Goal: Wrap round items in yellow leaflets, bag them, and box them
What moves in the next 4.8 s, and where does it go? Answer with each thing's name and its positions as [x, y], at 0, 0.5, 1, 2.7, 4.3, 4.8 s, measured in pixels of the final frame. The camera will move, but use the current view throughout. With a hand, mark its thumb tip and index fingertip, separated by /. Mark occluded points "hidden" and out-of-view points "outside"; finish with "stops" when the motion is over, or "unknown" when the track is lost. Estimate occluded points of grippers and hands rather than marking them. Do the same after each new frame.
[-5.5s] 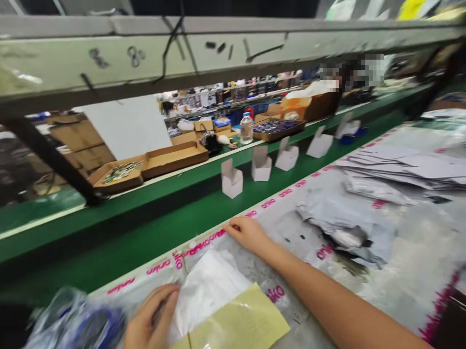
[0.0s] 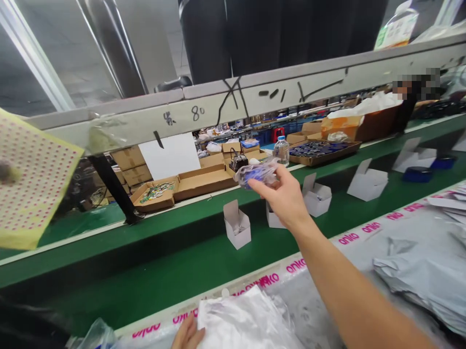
bagged blue round item: [256, 174] [229, 196] [225, 229] [170, 286] stops
bagged blue round item: hidden hidden outside outside [235, 232] [235, 232]
bagged blue round item: hidden hidden outside outside outside [213, 243]
right hand: [249, 178]/[257, 167] [234, 211]/[230, 198] [233, 235]/[228, 223] outside outside [201, 264]/[202, 236]

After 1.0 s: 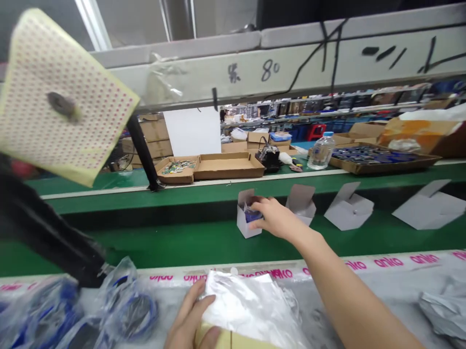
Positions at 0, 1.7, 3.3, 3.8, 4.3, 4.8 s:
bagged blue round item: [253, 214] [200, 251] stops
bagged blue round item: [137, 315] [144, 316] [261, 220] stops
bagged blue round item: [119, 284] [119, 284] [118, 288] [233, 224] [284, 216] [317, 211]
right hand: [252, 223]/[249, 211] outside/[141, 295] [113, 321]/[84, 303] [222, 240]/[225, 215] unknown

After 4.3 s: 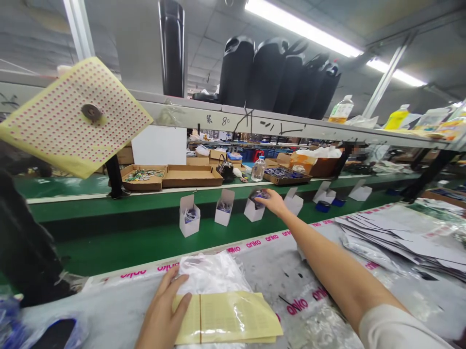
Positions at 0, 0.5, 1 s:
bagged blue round item: [236, 210] [255, 207] [252, 207]

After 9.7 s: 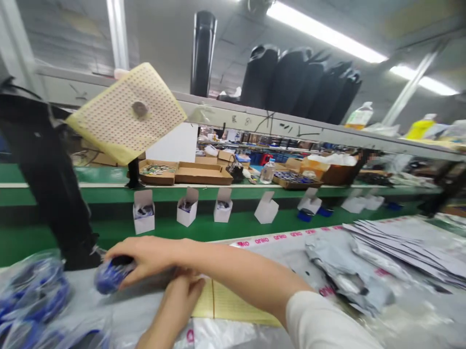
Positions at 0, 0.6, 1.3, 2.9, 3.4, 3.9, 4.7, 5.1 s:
bagged blue round item: [114, 273] [277, 192] [263, 205] [254, 208] stops
blue round item with black face: [305, 215] [305, 215] [305, 215] [305, 215] [298, 209] [277, 225] [222, 268] [221, 269]
right hand: [116, 288]/[104, 265] [274, 196]/[277, 185] [260, 212]/[260, 209] [265, 207]/[262, 214] [288, 197]/[299, 196] unknown

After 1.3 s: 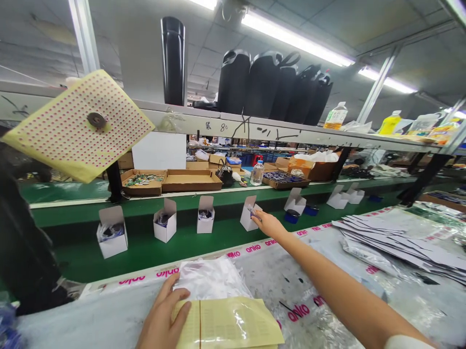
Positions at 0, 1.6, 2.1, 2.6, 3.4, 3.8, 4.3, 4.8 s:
bagged blue round item: [253, 211] [242, 217] stops
blue round item with black face: [291, 217] [291, 217] [288, 212] [267, 232] [210, 289] [209, 291] [209, 287] [209, 287]
yellow label sheet: [226, 324] [226, 324] [226, 324] [226, 324] [226, 324] [226, 324] [227, 340] [227, 336]
right hand: [250, 218]/[250, 215] [254, 214]/[252, 221] [278, 200]/[288, 198] unknown

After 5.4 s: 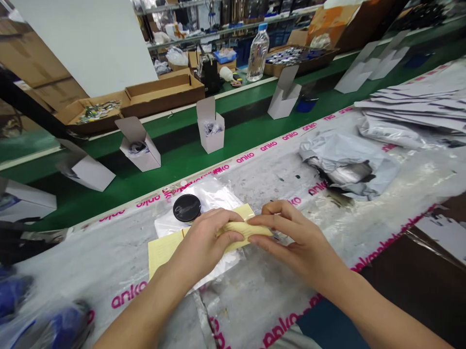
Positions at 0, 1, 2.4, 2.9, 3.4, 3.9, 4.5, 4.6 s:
blue round item with black face: [187, 207] [187, 207] [187, 207] [187, 212] [194, 225] [194, 222] [194, 225] [194, 226]
yellow label sheet: [206, 242] [202, 244] [209, 247] [213, 249] stops
left hand: [241, 233]/[245, 227] [238, 225]/[247, 233] [247, 233]/[242, 223] [199, 227]/[187, 199] [200, 234]/[188, 209] [201, 233]/[189, 205] [197, 235]/[191, 207] [198, 235]/[191, 207]
right hand: [258, 230]/[250, 224] [254, 227]/[248, 233] [260, 209]/[263, 213] [216, 208]/[219, 213] [191, 230]/[198, 237] [200, 218]/[204, 223] [196, 237]/[193, 237] [196, 236]/[191, 233]

